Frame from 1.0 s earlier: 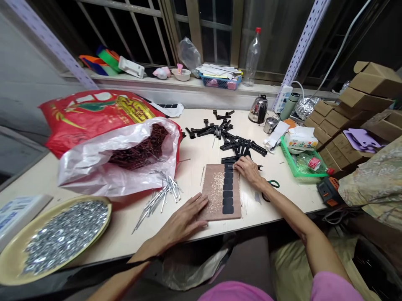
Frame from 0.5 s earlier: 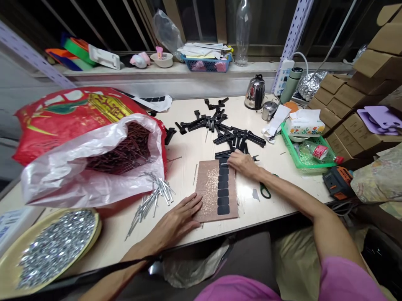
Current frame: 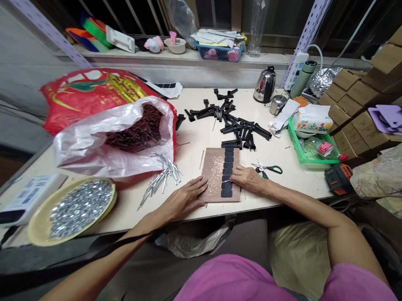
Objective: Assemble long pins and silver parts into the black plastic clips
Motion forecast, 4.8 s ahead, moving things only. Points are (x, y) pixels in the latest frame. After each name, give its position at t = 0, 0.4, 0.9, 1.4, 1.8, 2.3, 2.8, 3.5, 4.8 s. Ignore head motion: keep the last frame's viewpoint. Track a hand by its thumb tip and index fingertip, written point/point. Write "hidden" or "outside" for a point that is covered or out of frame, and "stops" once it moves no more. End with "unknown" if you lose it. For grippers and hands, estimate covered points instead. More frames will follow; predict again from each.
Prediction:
bunch of black plastic clips: (230, 144) (230, 144) (230, 144) (231, 142) (237, 142) (228, 130) (202, 138) (187, 148) hidden
small bunch of black plastic clips: hidden hidden hidden hidden (252, 142) (252, 146) (244, 149) (219, 137) hidden
black clip with long pin: (230, 181) (233, 249) (226, 176) (237, 131) hidden hidden hidden hidden hidden
left hand: (204, 201)/(210, 187) (204, 201)/(211, 186) (205, 187)/(212, 180) (226, 139)/(227, 144) (231, 145)/(234, 142) (224, 136)/(225, 136) (215, 135)/(214, 140) (198, 139)/(200, 142) unknown
right hand: (231, 178)/(234, 184) (212, 231)/(215, 237) (219, 175)/(219, 179) (238, 129)/(240, 124) (258, 137)/(256, 132) (258, 141)/(252, 142) (253, 144)/(250, 147) (221, 148)/(222, 146) (141, 144)/(136, 126)

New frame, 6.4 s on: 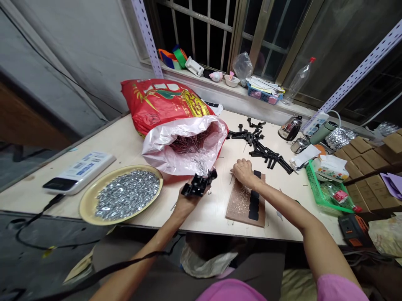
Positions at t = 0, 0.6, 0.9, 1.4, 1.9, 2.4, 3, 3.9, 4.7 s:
bunch of black plastic clips: (199, 185) (196, 181) (201, 180) (205, 179) (201, 179) (204, 178) (199, 178) (200, 179) (202, 171)
long metal pin: (231, 178) (224, 168) (219, 155) hidden hidden hidden hidden hidden hidden
long metal pin: (245, 148) (245, 148) (245, 148) (245, 148) (245, 148) (245, 148) (245, 148) (243, 143) (231, 145)
left hand: (210, 187)/(203, 179) (210, 185)/(205, 180) (214, 184)/(209, 180) (217, 184)/(214, 178) (214, 183)/(210, 179) (216, 181)/(212, 179) (213, 185)/(207, 180) (213, 186)/(207, 178) (216, 178)/(213, 174)
right hand: (234, 171)/(233, 172) (228, 165)/(225, 167) (221, 156)/(223, 146) (230, 156)/(226, 155) (252, 169)/(250, 170) (249, 162)/(247, 162) (235, 164)/(232, 163) (240, 139)/(237, 141) (227, 147)/(228, 130)

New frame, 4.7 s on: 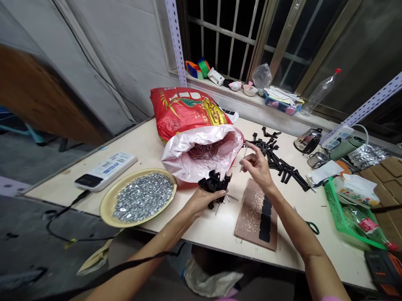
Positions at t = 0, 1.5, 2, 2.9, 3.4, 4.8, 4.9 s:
bunch of black plastic clips: (215, 183) (207, 188) (232, 203) (234, 193) (254, 177) (235, 193) (234, 192)
left hand: (229, 192)/(225, 187) (221, 195)/(217, 190) (231, 202)/(227, 201) (243, 187)/(235, 178) (244, 183)/(240, 182) (238, 196)/(233, 192) (237, 194)/(233, 190)
right hand: (242, 160)/(245, 142) (252, 164)/(248, 164) (239, 179)/(237, 185) (234, 181)/(230, 183) (242, 179)/(239, 177) (237, 188)/(236, 180) (235, 198)/(227, 193)

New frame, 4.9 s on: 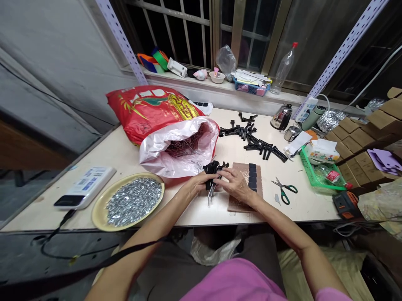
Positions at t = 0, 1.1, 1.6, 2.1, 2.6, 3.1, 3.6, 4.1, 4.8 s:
bunch of black plastic clips: (213, 171) (210, 181) (217, 175) (215, 175) (203, 166) (218, 174) stops
black clip with long pin: hidden hidden hidden hidden hidden (204, 177) (191, 181) (179, 183) (197, 180)
left hand: (222, 176)/(219, 174) (212, 189)/(208, 182) (218, 182)/(216, 177) (214, 175)/(211, 170) (211, 164)/(212, 169) (158, 181)/(160, 184) (139, 190)/(144, 193) (168, 185)/(169, 186) (189, 180)/(186, 181)
right hand: (221, 179)/(213, 177) (202, 155)/(190, 156) (224, 172)/(221, 174) (222, 174)/(217, 176) (206, 187)/(198, 194) (204, 179)/(197, 181) (189, 184)/(183, 182) (183, 188)/(171, 183) (199, 185)/(188, 179)

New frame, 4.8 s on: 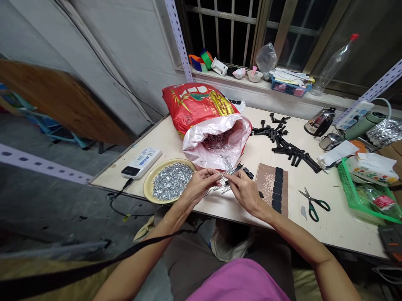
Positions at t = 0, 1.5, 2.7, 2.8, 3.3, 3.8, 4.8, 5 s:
black clip with long pin: (227, 176) (238, 185) (253, 186) (254, 188) (262, 191) (261, 190) (272, 193) (272, 192)
left hand: (222, 175)/(218, 175) (235, 181)/(230, 182) (248, 180)/(246, 179) (249, 182)/(247, 184) (255, 182)/(247, 191) (255, 181)/(248, 190) (261, 180)/(248, 189) (260, 181)/(247, 190)
right hand: (228, 181)/(220, 174) (235, 184)/(236, 186) (251, 186)/(249, 189) (253, 187)/(251, 192) (259, 190)/(258, 195) (258, 189)/(255, 190) stops

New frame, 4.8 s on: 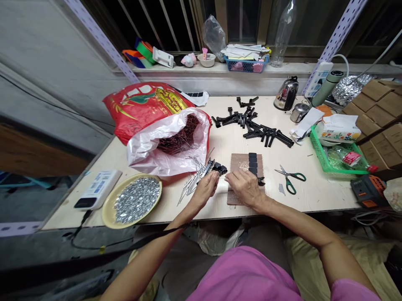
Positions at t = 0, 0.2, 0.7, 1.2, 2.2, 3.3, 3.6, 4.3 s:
black clip with long pin: (242, 179) (242, 178) (234, 179) (221, 171) (230, 170) (218, 194) (229, 182) (270, 162)
left hand: (222, 170)/(214, 183) (222, 172)/(214, 184) (223, 173)/(217, 184) (218, 166)/(221, 167) (230, 173)/(236, 174) (230, 169)/(230, 174) (229, 174)/(230, 178) (240, 181)/(243, 175)
right hand: (226, 177)/(228, 181) (224, 179)/(227, 182) (226, 177)/(227, 182) (223, 170)/(221, 170) (234, 167)/(233, 172) (241, 169)/(234, 168) (238, 173)/(232, 171) (263, 162)/(261, 162)

